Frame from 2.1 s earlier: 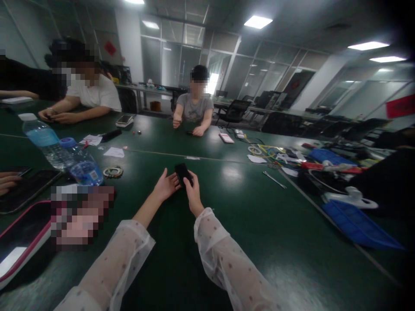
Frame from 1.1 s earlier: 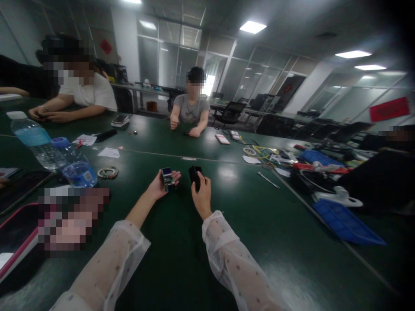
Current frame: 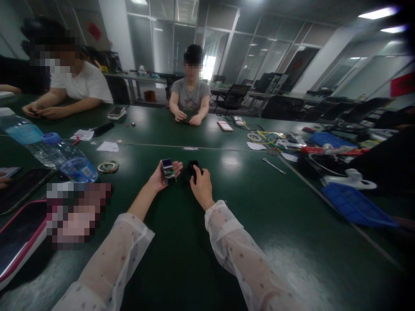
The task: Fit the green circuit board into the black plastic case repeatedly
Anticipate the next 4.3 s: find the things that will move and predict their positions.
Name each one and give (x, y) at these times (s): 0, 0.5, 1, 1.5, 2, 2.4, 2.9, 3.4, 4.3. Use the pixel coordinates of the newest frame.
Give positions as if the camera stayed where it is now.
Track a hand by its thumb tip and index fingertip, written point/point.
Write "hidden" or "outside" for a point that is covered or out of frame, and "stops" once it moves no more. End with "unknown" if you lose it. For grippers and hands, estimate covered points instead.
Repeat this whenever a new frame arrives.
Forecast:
green circuit board: (169, 171) (168, 171) (169, 171) (170, 170) (170, 171) (170, 172) (171, 171) (171, 170) (186, 164)
black plastic case: (195, 170) (193, 170) (194, 171) (194, 170) (181, 168) (177, 169) (179, 169) (178, 169) (188, 168)
left hand: (163, 161)/(177, 161) (163, 161)/(176, 161) (163, 161)/(176, 161) (163, 161)/(176, 162) (165, 162)/(176, 163) (166, 161)/(178, 163) (168, 160)/(180, 163) (168, 158)/(181, 161) (187, 173)/(179, 155)
right hand: (194, 177)/(195, 166) (194, 177)/(196, 165) (194, 176)/(196, 165) (194, 177)/(195, 166) (183, 172)/(186, 162) (180, 173)/(183, 162) (182, 173)/(185, 162) (181, 173)/(184, 164) (194, 168)/(191, 168)

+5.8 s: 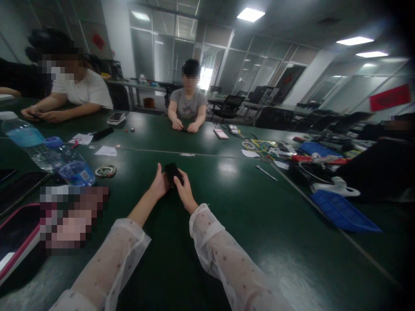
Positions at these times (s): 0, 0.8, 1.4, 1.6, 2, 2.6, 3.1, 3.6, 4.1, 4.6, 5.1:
black plastic case: (173, 175) (180, 170) (190, 173) (188, 175) (188, 174) (188, 174) (196, 172) (199, 172) (200, 172) (185, 174) (179, 175)

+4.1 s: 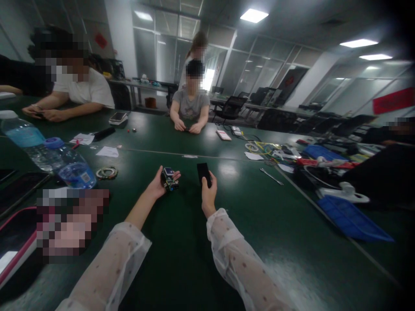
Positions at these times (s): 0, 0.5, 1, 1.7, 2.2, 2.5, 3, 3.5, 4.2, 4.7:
green circuit board: (169, 179) (173, 180) (173, 179) (187, 175) (185, 176) (183, 176) (176, 177) (170, 178) (165, 179) (165, 179)
black plastic case: (204, 175) (189, 177) (183, 178) (188, 179) (186, 178) (184, 179) (174, 181) (184, 175) (192, 177) (188, 179)
left hand: (163, 166)/(174, 170) (167, 165)/(175, 172) (171, 167)/(177, 173) (182, 171)/(184, 171) (188, 181)/(180, 166) (185, 178)/(183, 168) (165, 167)/(183, 172) (160, 168)/(175, 170) stops
right hand: (205, 179)/(210, 172) (192, 181)/(195, 173) (185, 181)/(188, 173) (194, 177)/(191, 177) (193, 178)/(191, 178) (192, 177)/(190, 176) (175, 188)/(177, 174) (184, 185)/(190, 170) (193, 184)/(195, 173) (191, 185)/(192, 175)

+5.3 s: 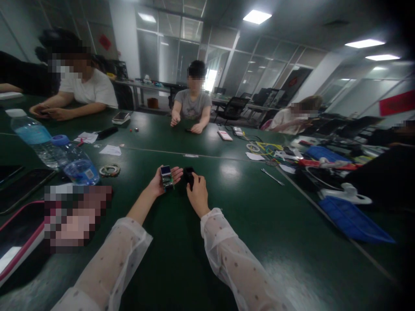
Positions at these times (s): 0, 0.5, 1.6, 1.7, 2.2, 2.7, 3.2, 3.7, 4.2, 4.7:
green circuit board: (167, 178) (167, 177) (171, 178) (172, 177) (173, 178) (188, 172) (188, 173) (187, 172) hidden hidden
black plastic case: (189, 177) (196, 173) (181, 175) (181, 176) (181, 175) (189, 175) (189, 175) (188, 175) (176, 176) (172, 176)
left hand: (165, 165)/(178, 166) (163, 165)/(176, 166) (167, 164)/(179, 170) (168, 164)/(179, 169) (167, 164)/(179, 170) (179, 165)/(181, 168) (170, 168)/(174, 168) (170, 171)/(175, 166) (169, 165)/(180, 169) (165, 165)/(181, 170)
right hand: (191, 184)/(192, 173) (197, 178)/(202, 169) (183, 179)/(186, 172) (184, 178)/(187, 172) (184, 178)/(186, 172) (195, 175)/(192, 174) (195, 175)/(191, 173) (195, 175)/(191, 173) (178, 181)/(184, 171) (170, 185)/(177, 171)

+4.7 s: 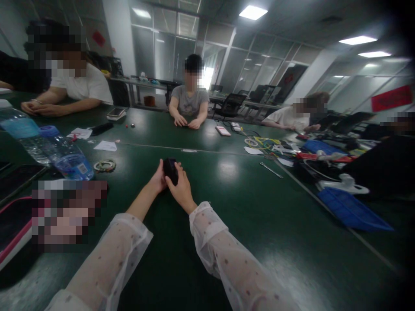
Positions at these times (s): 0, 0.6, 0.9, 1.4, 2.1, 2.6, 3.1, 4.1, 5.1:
green circuit board: hidden (168, 170) (166, 169) (165, 171) (176, 169) (178, 170) (185, 167) (182, 168) (172, 169)
black plastic case: (171, 170) (175, 171) (187, 169) (191, 168) (185, 169) (184, 169) (187, 170) (184, 172) (171, 170)
left hand: (163, 160)/(179, 165) (166, 162)/(173, 164) (159, 160)/(171, 161) (158, 162)/(170, 162) (172, 156)/(176, 162) (175, 156)/(176, 159) (179, 160)/(177, 159) (186, 169)/(180, 161) (163, 157)/(181, 161)
right hand: (168, 179)/(175, 165) (176, 176)/(182, 166) (194, 169)/(191, 168) (198, 169)/(193, 169) (191, 169)/(188, 169) (188, 169)/(187, 167) (192, 169)/(186, 169) (191, 169)/(186, 169) (170, 177)/(176, 162)

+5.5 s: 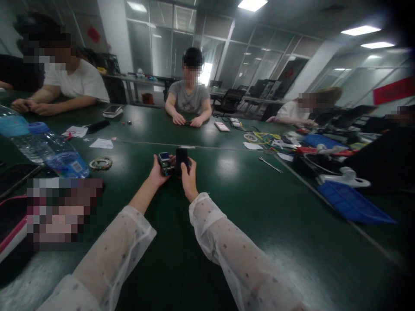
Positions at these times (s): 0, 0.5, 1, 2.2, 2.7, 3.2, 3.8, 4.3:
green circuit board: (165, 164) (166, 164) (166, 164) (169, 164) (169, 163) (175, 162) (183, 160) (180, 162)
right hand: (184, 163)/(188, 157) (194, 161)/(189, 161) (193, 161)/(188, 161) (183, 163)/(183, 158) (181, 164)/(182, 158) (181, 164)/(183, 157) (190, 161)/(187, 162) unknown

